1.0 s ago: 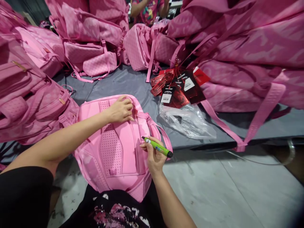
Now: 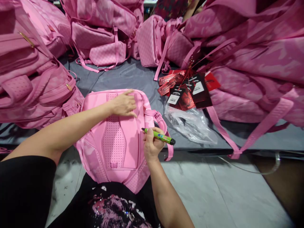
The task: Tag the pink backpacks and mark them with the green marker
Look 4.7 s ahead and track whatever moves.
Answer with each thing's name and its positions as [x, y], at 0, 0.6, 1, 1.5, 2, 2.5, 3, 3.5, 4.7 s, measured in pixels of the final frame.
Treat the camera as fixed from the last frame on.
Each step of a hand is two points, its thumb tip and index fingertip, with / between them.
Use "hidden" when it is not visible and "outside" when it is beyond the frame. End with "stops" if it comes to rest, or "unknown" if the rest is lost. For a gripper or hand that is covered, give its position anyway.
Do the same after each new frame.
pink camouflage backpack: [116, 138] [115, 130] [115, 129] [115, 127] [114, 126] [113, 123] [115, 126] [118, 133] [132, 162]
green marker: [159, 136] [156, 133] [154, 133] [157, 141] [162, 142] [158, 139] [158, 136] [167, 151] [155, 160]
left hand: [137, 115]/[131, 110] [136, 130]/[134, 128] [135, 129]/[133, 129] [137, 131]/[133, 133] [136, 129]/[134, 132] [136, 132]/[135, 134] [137, 132]/[135, 133] [135, 130]/[131, 123] [135, 129]/[147, 103]
right hand: [149, 127]/[149, 129] [145, 128]/[145, 131] [143, 129]/[143, 130] [145, 135]/[146, 134] [149, 134]/[150, 135] [147, 133]/[147, 134] [145, 132]/[145, 133] [155, 143]/[157, 137] [144, 148]/[151, 140]

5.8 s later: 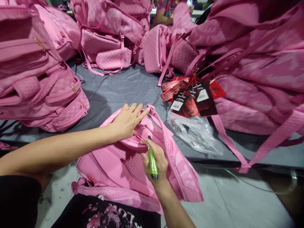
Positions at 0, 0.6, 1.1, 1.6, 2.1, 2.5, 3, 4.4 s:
green marker: [152, 160] [148, 127] [150, 130] [147, 141] [143, 140] [143, 140] [141, 139] [144, 144]
left hand: [137, 131]/[149, 109] [135, 128]/[143, 107] [133, 128]/[143, 108] [134, 126]/[141, 108] [134, 124]/[142, 107] [134, 123]/[142, 108] [133, 123]/[141, 108] [130, 130]/[142, 109]
right hand: [143, 152]/[149, 139] [143, 134]/[147, 117] [144, 133]/[149, 117] [143, 138]/[142, 136] [138, 137]/[138, 135] [138, 136]/[138, 136] [137, 136]/[137, 135] [139, 140]/[137, 139]

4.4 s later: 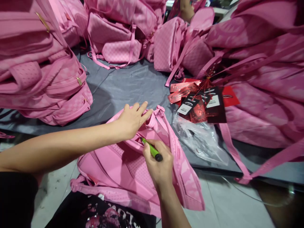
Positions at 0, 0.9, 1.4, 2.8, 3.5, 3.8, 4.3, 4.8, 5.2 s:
pink camouflage backpack: [138, 163] [144, 174] [140, 168] [135, 159] stops
green marker: [152, 149] [143, 152] [130, 152] [124, 137] [124, 136] [124, 135] [125, 136] [126, 136] [123, 134]
left hand: [136, 131]/[151, 110] [119, 126]/[144, 107] [109, 126]/[123, 100] [114, 128]/[128, 99] [111, 122]/[127, 101] [111, 121]/[127, 102] stops
right hand: [147, 144]/[145, 142] [137, 147]/[136, 145] [124, 149]/[122, 145] [118, 134]/[119, 128] [118, 133]/[117, 126] stops

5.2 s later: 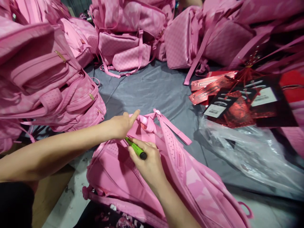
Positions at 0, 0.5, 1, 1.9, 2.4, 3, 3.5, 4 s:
pink camouflage backpack: [154, 177] [153, 177] [136, 169] [143, 167] [136, 177] [130, 175] [126, 164] [134, 156]
green marker: [136, 148] [137, 149] [264, 221] [255, 159] [169, 145] [141, 147] [128, 137] hidden
left hand: [124, 132]/[138, 112] [123, 132]/[137, 112] [124, 130]/[135, 112] [127, 136]/[139, 111] [129, 140]/[138, 109] [120, 149]/[116, 123] [118, 149]/[117, 124] [122, 153]/[118, 125]
right hand: [131, 147]/[129, 140] [132, 148]/[130, 140] [227, 186]/[215, 171] [254, 158]/[250, 162] [163, 142]/[158, 140] [143, 147]/[139, 147] [133, 142]/[125, 142] [176, 146]/[166, 148]

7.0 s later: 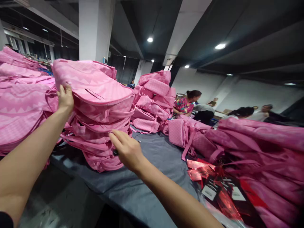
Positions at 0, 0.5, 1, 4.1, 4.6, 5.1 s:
green marker: [115, 152] [182, 210] [193, 207] [204, 133] [163, 116] [159, 121]
pink checkered backpack: [144, 122] [144, 122] [144, 122] [144, 122] [139, 118] [137, 121]
right hand: [115, 142]/[109, 135] [184, 209]/[174, 196] [190, 203]/[185, 196] [200, 130]/[202, 130] [162, 115]/[162, 109] [160, 121]/[158, 115]

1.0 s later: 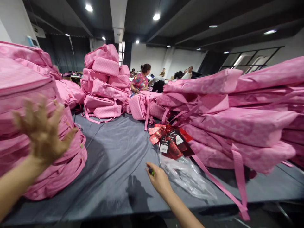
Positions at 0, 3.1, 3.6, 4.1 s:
green marker: [151, 170] [154, 102] [120, 97] [119, 103]
right hand: [148, 169]/[145, 164] [151, 100]/[153, 99] [118, 97]/[116, 90] [120, 103]/[117, 97]

